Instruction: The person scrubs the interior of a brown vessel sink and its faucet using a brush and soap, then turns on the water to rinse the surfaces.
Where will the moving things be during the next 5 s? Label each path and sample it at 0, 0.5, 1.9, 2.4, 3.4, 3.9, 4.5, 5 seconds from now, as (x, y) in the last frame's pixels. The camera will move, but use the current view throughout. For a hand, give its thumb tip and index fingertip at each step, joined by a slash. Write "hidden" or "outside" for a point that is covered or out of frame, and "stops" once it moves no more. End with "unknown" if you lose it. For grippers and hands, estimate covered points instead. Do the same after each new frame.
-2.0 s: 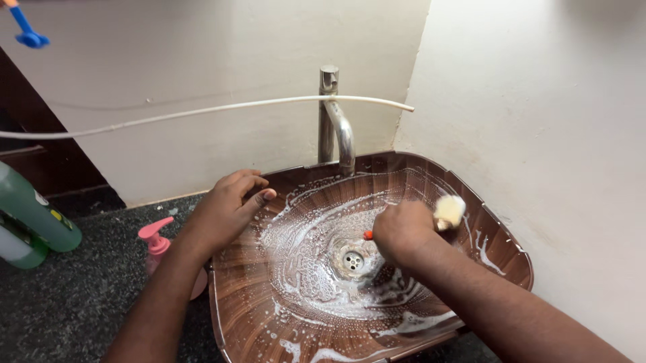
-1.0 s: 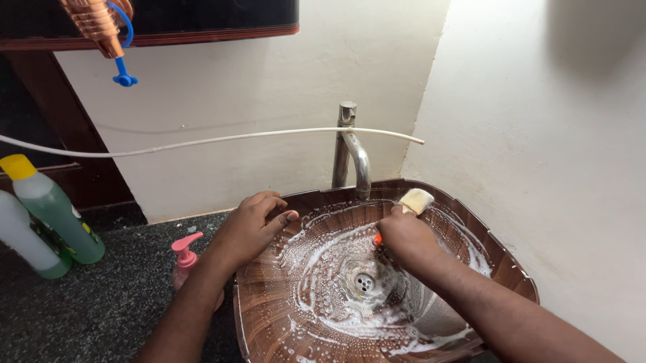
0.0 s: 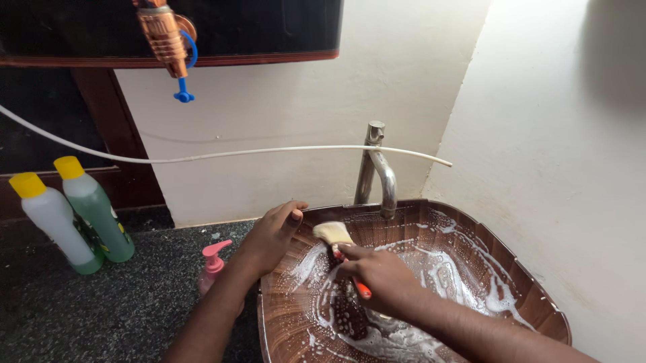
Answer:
red-handled paintbrush: (341, 256) (315, 286) (348, 245) (318, 295) (336, 329) (329, 284) (355, 252) (402, 326)
left hand: (299, 213)/(304, 206) (290, 208)/(304, 201) (290, 213)/(301, 201) (283, 215)/(301, 202) (280, 218)/(301, 203) (285, 217)/(300, 206) stops
right hand: (354, 287)/(337, 284) (334, 308)/(327, 310) (347, 267)/(348, 261) (335, 312)/(332, 316) (362, 324)/(366, 328) (340, 289)/(334, 289) (361, 263)/(357, 265) (418, 324)/(411, 330)

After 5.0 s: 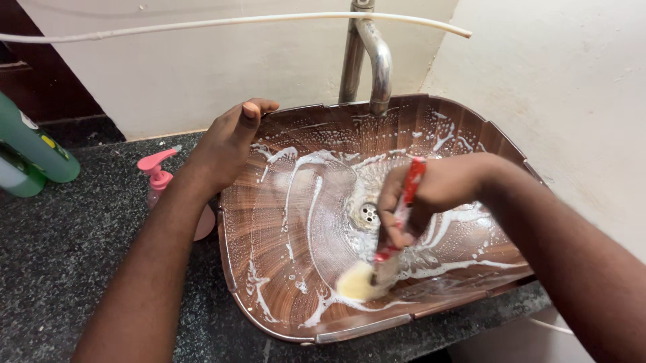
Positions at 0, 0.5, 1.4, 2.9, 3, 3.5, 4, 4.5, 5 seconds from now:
red-handled paintbrush: (392, 240) (465, 232) (497, 120) (555, 160) (576, 190) (457, 248) (442, 140) (318, 184) (378, 165)
left hand: (248, 109)/(273, 108) (299, 145)/(274, 118) (296, 154)/(279, 122) (297, 149)/(280, 123) (298, 149)/(281, 123) (295, 150)/(278, 125) (278, 131)/(281, 126) (262, 133)/(279, 121) (279, 133)/(279, 123)
right hand: (411, 237)/(403, 244) (473, 233)/(469, 235) (505, 136)/(490, 126) (554, 172)/(543, 160) (574, 199)/(561, 189) (454, 264)/(459, 263) (439, 151)/(437, 142) (344, 199)/(329, 199) (379, 180)/(379, 182)

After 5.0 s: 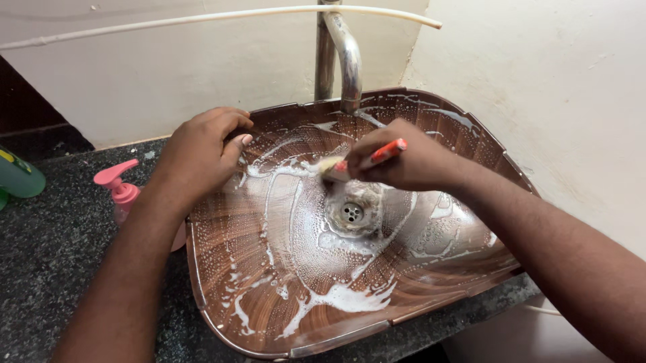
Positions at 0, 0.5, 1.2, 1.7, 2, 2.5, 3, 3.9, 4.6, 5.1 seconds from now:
red-handled paintbrush: (353, 163) (381, 160) (395, 218) (407, 130) (351, 190) (445, 188) (466, 156) (397, 165) (471, 87) (434, 111)
left hand: (248, 137)/(248, 127) (253, 141)/(247, 128) (254, 148)/(244, 129) (254, 149)/(245, 130) (254, 148)/(244, 131) (254, 149)/(245, 130) (257, 144)/(247, 126) outside stops
right hand: (355, 179)/(355, 181) (390, 168)/(385, 173) (404, 217)/(395, 221) (416, 139)/(403, 138) (362, 197)/(364, 200) (437, 184)/(439, 194) (481, 157)/(464, 163) (409, 175)/(398, 173) (467, 113)/(475, 103) (439, 131)/(440, 111)

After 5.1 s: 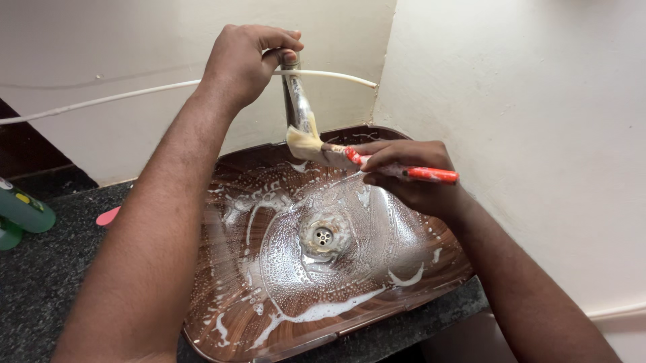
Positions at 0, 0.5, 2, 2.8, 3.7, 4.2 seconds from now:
red-handled paintbrush: (363, 160) (368, 157) (342, 77) (370, 129) (361, 149) (332, 173)
left hand: (290, 52)/(298, 48) (292, 57)/(296, 50) (292, 58)/(297, 55) (286, 55)/(297, 49) (301, 50)/(295, 49) (306, 53)/(295, 49)
right hand: (370, 176)/(368, 161) (355, 172)/(358, 153) (347, 61)/(344, 55) (367, 129)/(361, 126) (356, 147)/(354, 146) (339, 147)/(331, 161)

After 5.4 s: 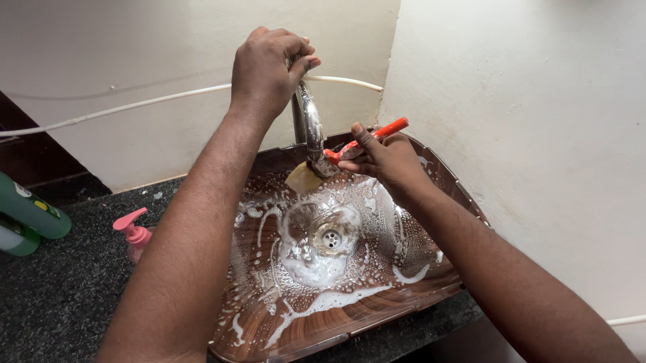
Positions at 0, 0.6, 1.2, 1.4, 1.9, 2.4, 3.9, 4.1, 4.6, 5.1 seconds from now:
red-handled paintbrush: (341, 154) (355, 151) (357, 153) (354, 160) (348, 166) (380, 145) (395, 118) (395, 127) (364, 154) (355, 168)
left hand: (318, 61)/(306, 57) (317, 62)/(306, 56) (314, 55)/(305, 56) (321, 50)/(306, 53) (326, 50)/(304, 49) (320, 51)/(310, 52) (308, 62)/(307, 59) (308, 62)/(307, 59) (314, 56)/(309, 60) (317, 58)/(307, 60)
right hand: (358, 127)/(352, 153) (374, 114)/(368, 144) (377, 117)/(370, 146) (371, 123)/(367, 148) (365, 130)/(361, 152) (410, 104)/(394, 130) (431, 82)/(419, 106) (427, 88)/(415, 113) (396, 122)/(379, 145) (381, 133)/(370, 153)

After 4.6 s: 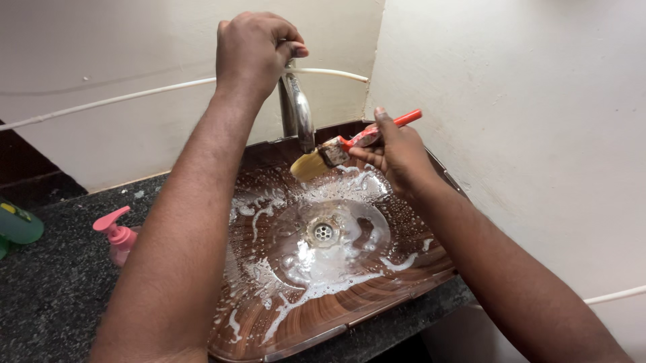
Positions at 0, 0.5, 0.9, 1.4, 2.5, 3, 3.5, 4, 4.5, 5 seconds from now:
red-handled paintbrush: (353, 142) (345, 156) (377, 96) (368, 35) (387, 118) (350, 164) (323, 197) (383, 185) (393, 270) (380, 137)
chrome faucet handle: (287, 51) (286, 46) (284, 49) (283, 47) (284, 51) (280, 72) hidden hidden hidden hidden
left hand: (302, 44)/(296, 47) (304, 45)/(294, 48) (285, 56)/(289, 53) (286, 52)/(289, 49) (288, 55)/(291, 50) (283, 84)/(277, 75) (254, 167)/(254, 149) (244, 174)/(248, 157) (249, 187)/(249, 167) (257, 190)/(256, 168)
right hand: (384, 109)/(368, 133) (370, 120)/(359, 142) (418, 53)/(403, 82) outside/(391, 14) (413, 77)/(400, 100) (351, 148)/(353, 152) (333, 199)/(324, 192) (396, 192)/(390, 181) (413, 269)/(406, 258) (387, 141)/(384, 127)

